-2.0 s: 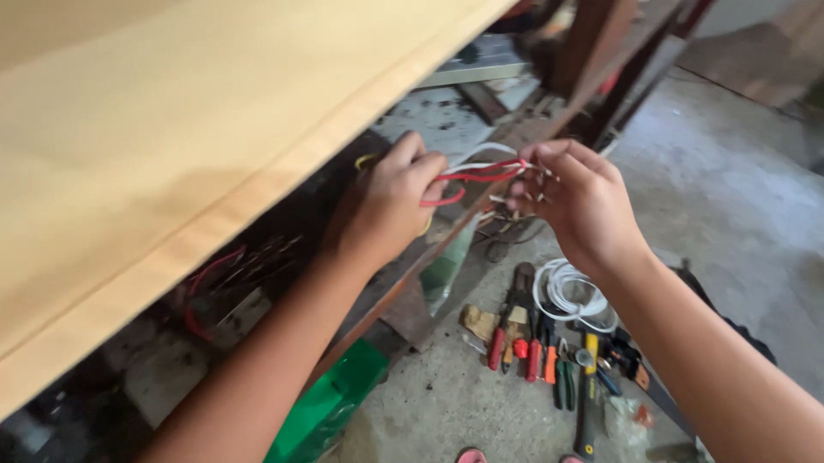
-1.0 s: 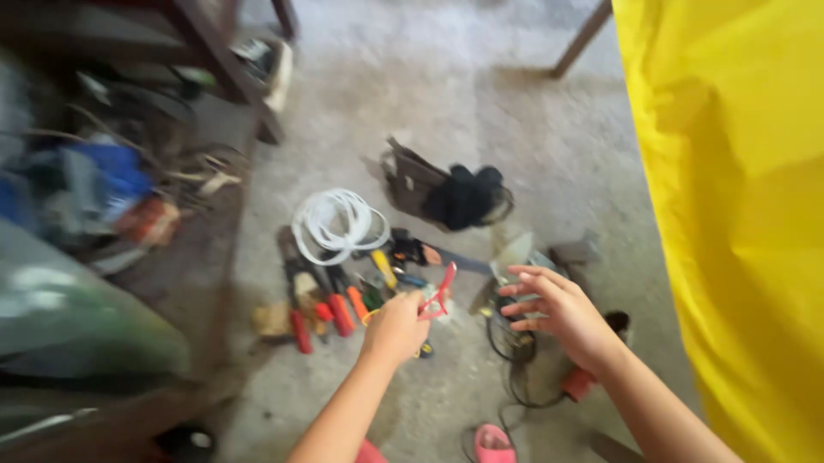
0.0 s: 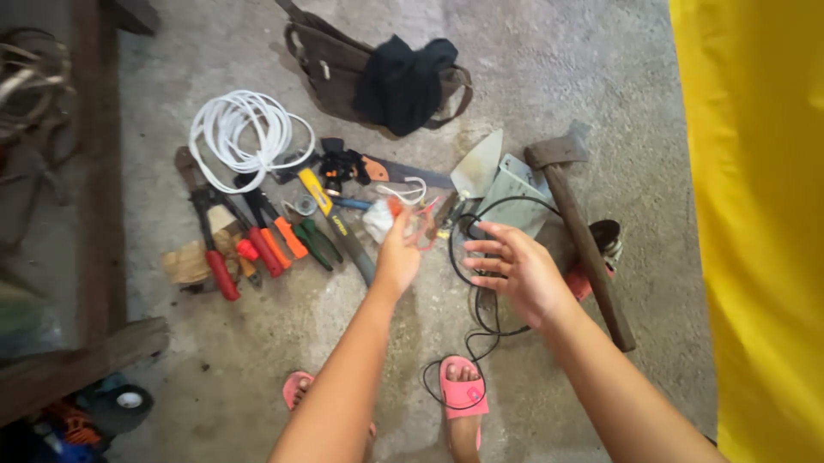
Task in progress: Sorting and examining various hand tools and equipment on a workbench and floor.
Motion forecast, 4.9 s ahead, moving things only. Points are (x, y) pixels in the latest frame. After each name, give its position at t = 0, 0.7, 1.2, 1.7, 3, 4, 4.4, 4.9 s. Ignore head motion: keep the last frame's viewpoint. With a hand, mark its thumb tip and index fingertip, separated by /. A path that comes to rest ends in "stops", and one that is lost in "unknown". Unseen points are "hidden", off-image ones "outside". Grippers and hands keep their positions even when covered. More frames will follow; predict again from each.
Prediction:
bunch of short red, white and yellow wires: (415, 212) hidden hidden hidden hidden (412, 175) stops
left hand: (411, 252)/(413, 206) (267, 237)/(272, 209) outside unknown
right hand: (501, 229)/(479, 227) (333, 184)/(282, 180) unknown

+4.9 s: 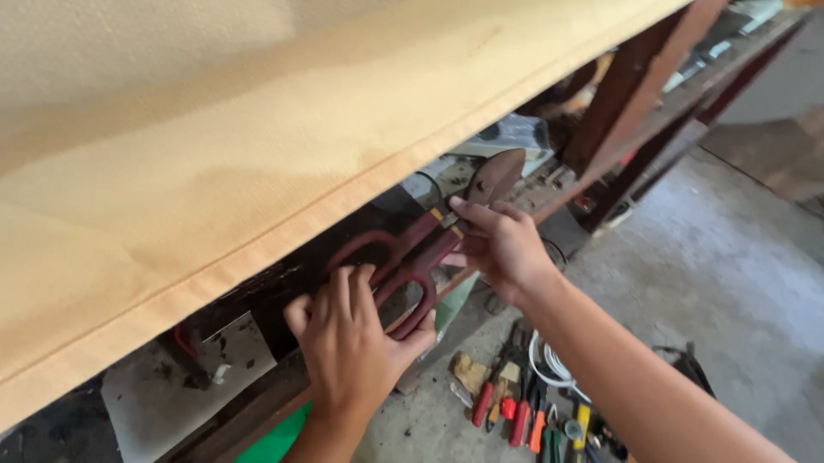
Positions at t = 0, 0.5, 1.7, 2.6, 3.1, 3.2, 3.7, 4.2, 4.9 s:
tin snips with dark red handles: (431, 238) (617, 320) outside outside outside outside outside stops
left hand: (433, 314)/(368, 270) (571, 388)/(550, 310) outside outside outside outside outside (562, 383)/(571, 352) (393, 200)/(383, 177)
right hand: (460, 201)/(454, 205) (666, 311)/(657, 314) outside outside outside outside outside outside/(720, 403) (696, 212)/(612, 190)

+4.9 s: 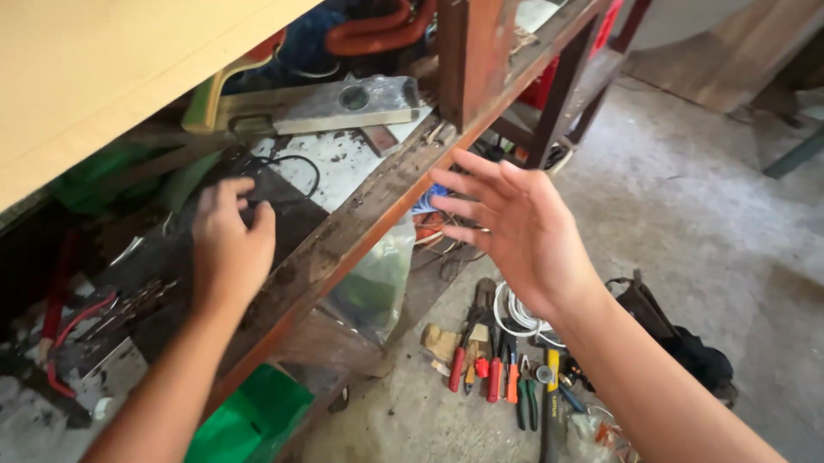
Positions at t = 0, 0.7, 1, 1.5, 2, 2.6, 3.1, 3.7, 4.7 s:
red table tennis paddle: (238, 67) (238, 67) (210, 105) (234, 136) (278, 209) (505, 292) outside outside outside
left hand: (264, 205)/(248, 183) (240, 151)/(180, 101) (208, 130)/(210, 121) (268, 214)/(214, 191) (287, 326)/(265, 321) (420, 382)/(406, 365) outside outside outside
right hand: (513, 165)/(453, 155) (395, 183)/(366, 174) (397, 186)/(370, 174) (397, 190)/(370, 178) (404, 191)/(376, 184) (557, 353)/(539, 347) outside outside outside

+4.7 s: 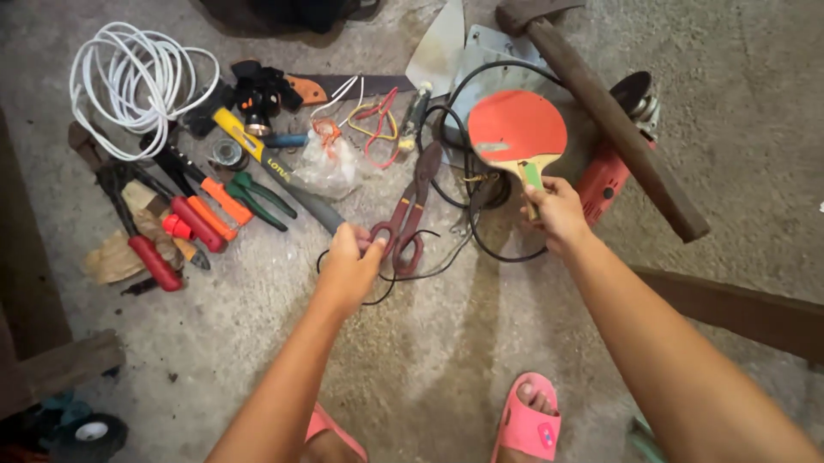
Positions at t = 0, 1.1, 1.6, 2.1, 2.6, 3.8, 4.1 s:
red table tennis paddle: (519, 136) hidden (510, 160) stops
thin black cord: (380, 270) (359, 290) stops
left hand: (380, 241)/(363, 238) outside unknown

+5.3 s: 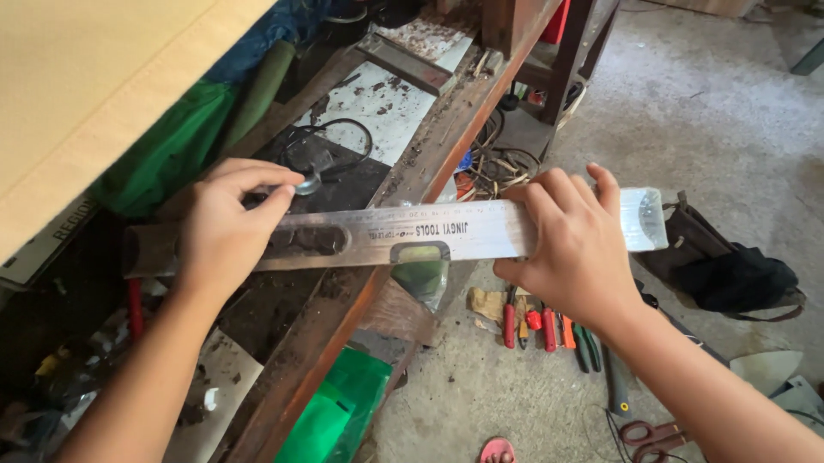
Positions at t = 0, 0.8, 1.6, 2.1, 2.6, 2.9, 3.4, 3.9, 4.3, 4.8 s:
silver spirit level: (399, 234) (665, 214) outside outside (718, 420) (706, 400) (711, 399) (727, 430) stops
small silver metal clamp: (306, 183) (698, 198) (747, 414) (666, 410) (609, 378) (598, 370) (606, 366) (618, 371) (649, 417) hidden
left hand: (288, 188)/(294, 179) (588, 197)/(600, 179) (713, 391)/(708, 387) (644, 402)/(640, 395) (594, 373)/(592, 367) (588, 360)/(584, 354) (594, 359)/(592, 353) (605, 354)/(601, 348) (626, 348)/(625, 339) (649, 332)/(650, 319)
right hand: (503, 263)/(513, 200) (740, 339)/(800, 301) outside outside (691, 449)/outside (677, 422)/(713, 443) (693, 428)/(731, 444) (704, 393)/(703, 393) (717, 393)/(694, 382) (789, 389)/(750, 356)

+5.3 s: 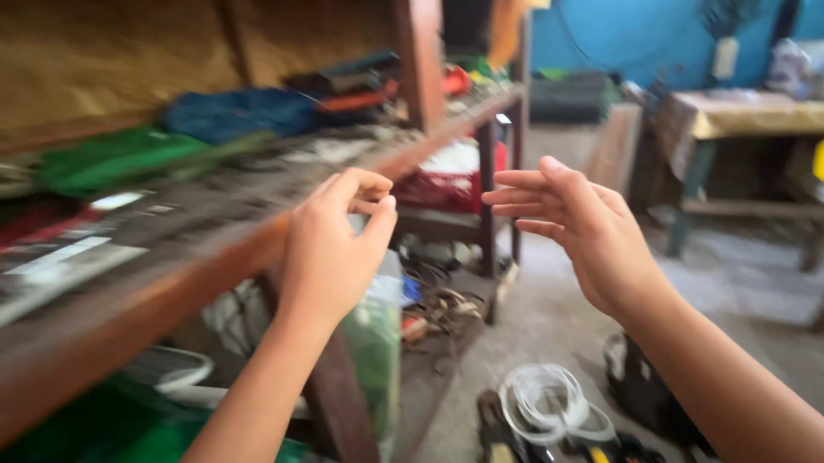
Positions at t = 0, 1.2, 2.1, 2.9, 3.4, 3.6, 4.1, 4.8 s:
metal try square: hidden (319, 110) (319, 110) (319, 110) (319, 110) (327, 120) (192, 68) (310, 43)
left hand: (388, 201)/(382, 186) (163, 119)/(149, 111) (184, 158)/(164, 144) (152, 143)/(142, 126) (104, 119)/(113, 108) (118, 130)/(122, 118) (108, 120)/(109, 106) (234, 108)/(224, 87)
right hand: (553, 162)/(502, 180) (261, 135)/(260, 128) (257, 149)/(265, 154) (247, 139)/(248, 126) (261, 136)/(257, 146) (268, 137)/(270, 147) (264, 117)/(267, 119) (354, 92)/(351, 97)

